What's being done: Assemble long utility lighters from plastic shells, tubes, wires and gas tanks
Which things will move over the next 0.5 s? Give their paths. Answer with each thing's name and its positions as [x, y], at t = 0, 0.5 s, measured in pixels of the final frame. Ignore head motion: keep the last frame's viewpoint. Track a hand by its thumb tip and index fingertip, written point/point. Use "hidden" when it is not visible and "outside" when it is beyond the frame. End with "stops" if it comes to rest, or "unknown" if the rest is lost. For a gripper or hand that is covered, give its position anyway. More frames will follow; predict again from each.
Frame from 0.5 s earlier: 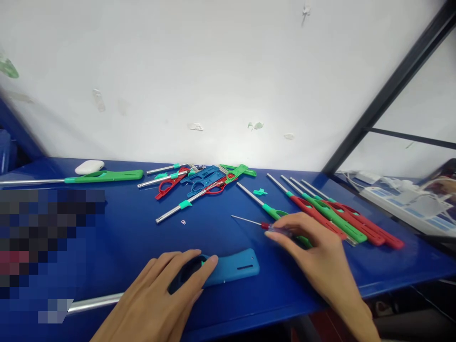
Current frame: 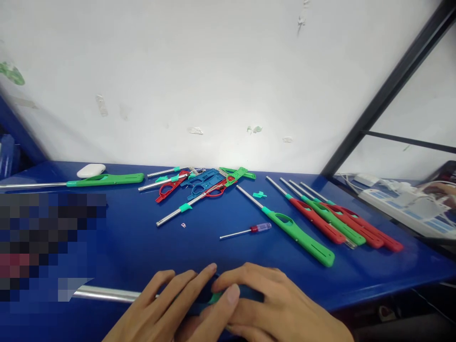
blue utility lighter: [196, 303] [275, 214]
right hand: [223, 328]/[205, 318] [285, 240]/[283, 209]

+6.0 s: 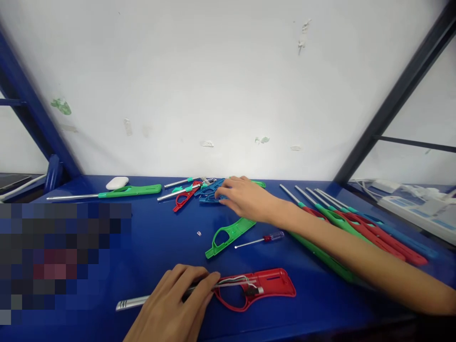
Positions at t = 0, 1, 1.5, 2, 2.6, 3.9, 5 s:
teal plastic trigger: hidden hidden hidden hidden [218, 192] [238, 289] [243, 294]
blue lighter shell half: [214, 199] [214, 199] [222, 201] stops
right hand: [220, 205]/[218, 199] [228, 184]/[227, 179] [208, 198]/[205, 192] [202, 189]/[200, 183] [221, 194]/[220, 188] [254, 292]/[250, 288] [259, 288]/[259, 294]

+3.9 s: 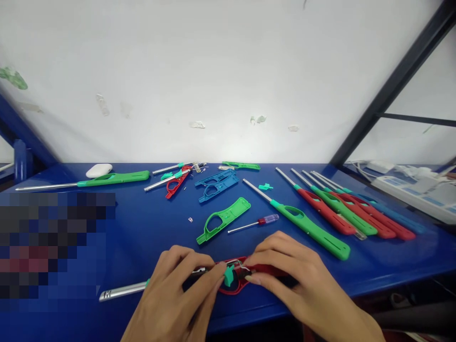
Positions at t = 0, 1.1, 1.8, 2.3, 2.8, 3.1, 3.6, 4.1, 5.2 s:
open red lighter shell with metal tube and wires: [207, 274] [210, 274] [211, 273] [212, 270] [213, 270] [213, 271] [214, 272] stops
teal plastic trigger: [229, 275] [235, 278] [236, 276] [236, 273] [237, 274] [239, 276] [239, 275] [238, 275] [241, 280]
left hand: [206, 272]/[227, 266] [199, 276]/[222, 272] [204, 279]/[224, 268] [202, 267]/[226, 265] [203, 269]/[230, 262] [200, 275]/[229, 264] [202, 276]/[226, 264] [200, 280]/[224, 272] [203, 276]/[231, 275]
right hand: [246, 276]/[242, 272] [251, 271]/[251, 277] [255, 270]/[251, 276] [254, 276]/[250, 275] [255, 276]/[253, 276] [254, 277]/[254, 278] [259, 275]/[256, 276] [256, 284]/[260, 280] [262, 279]/[260, 289]

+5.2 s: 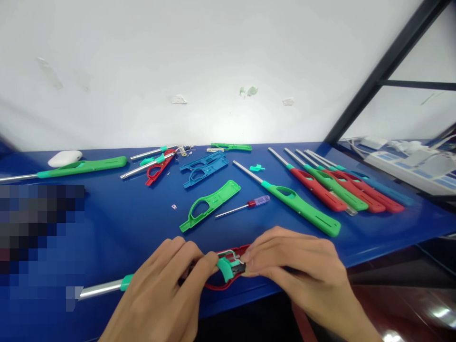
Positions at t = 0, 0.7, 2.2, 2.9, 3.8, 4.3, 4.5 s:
left hand: [185, 267]/[216, 262] [190, 265]/[216, 266] [185, 266]/[219, 260] [181, 291]/[215, 269] [202, 310]/[222, 275] [183, 300]/[216, 280] [183, 304]/[220, 276]
right hand: [248, 265]/[244, 277] [241, 267]/[244, 277] [240, 276]/[242, 282] [240, 278]/[241, 282] [240, 277]/[240, 279] [242, 280]/[240, 278] [241, 281]/[239, 279]

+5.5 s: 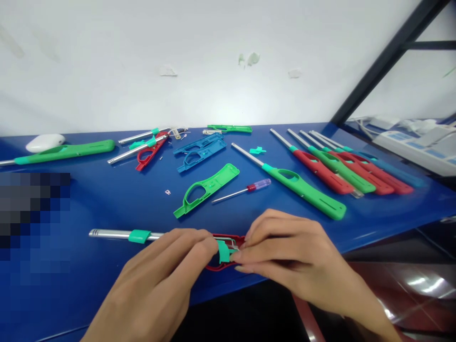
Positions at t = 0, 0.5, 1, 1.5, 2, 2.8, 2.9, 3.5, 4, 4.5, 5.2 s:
left hand: [184, 259]/[212, 245] [183, 248]/[201, 259] [178, 250]/[197, 255] [207, 262]/[215, 256] [184, 254]/[201, 254] [186, 251]/[203, 260] [186, 252]/[203, 259] [186, 253]/[203, 257] [178, 251]/[193, 270] [179, 267]/[209, 255] unknown
right hand: [237, 271]/[232, 265] [240, 268]/[233, 264] [242, 265]/[231, 262] [240, 266]/[232, 259] [244, 247]/[234, 242] [244, 233]/[238, 236] [244, 232]/[237, 235] [241, 257]/[247, 261] [241, 257]/[244, 261] [242, 260]/[245, 262] [240, 261]/[240, 267]

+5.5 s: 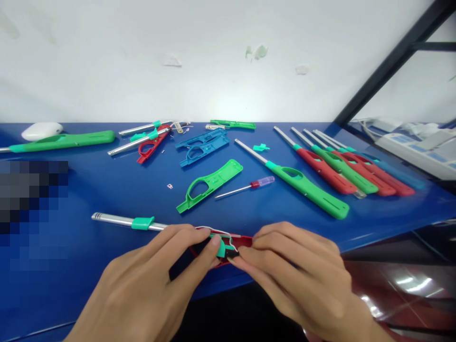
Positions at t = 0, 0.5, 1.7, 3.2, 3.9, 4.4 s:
open red lighter shell with metal tube and wires: [199, 237] [198, 239] [199, 241] [188, 254] [185, 249] [187, 247]
teal plastic trigger: [221, 248] [219, 248] [222, 248] [217, 252] [210, 248] [213, 248]
right hand: [242, 255]/[241, 263] [244, 254]/[239, 259] [250, 264]/[235, 259] [248, 259]/[234, 241] [186, 144]/[190, 144] [192, 130]/[190, 122]

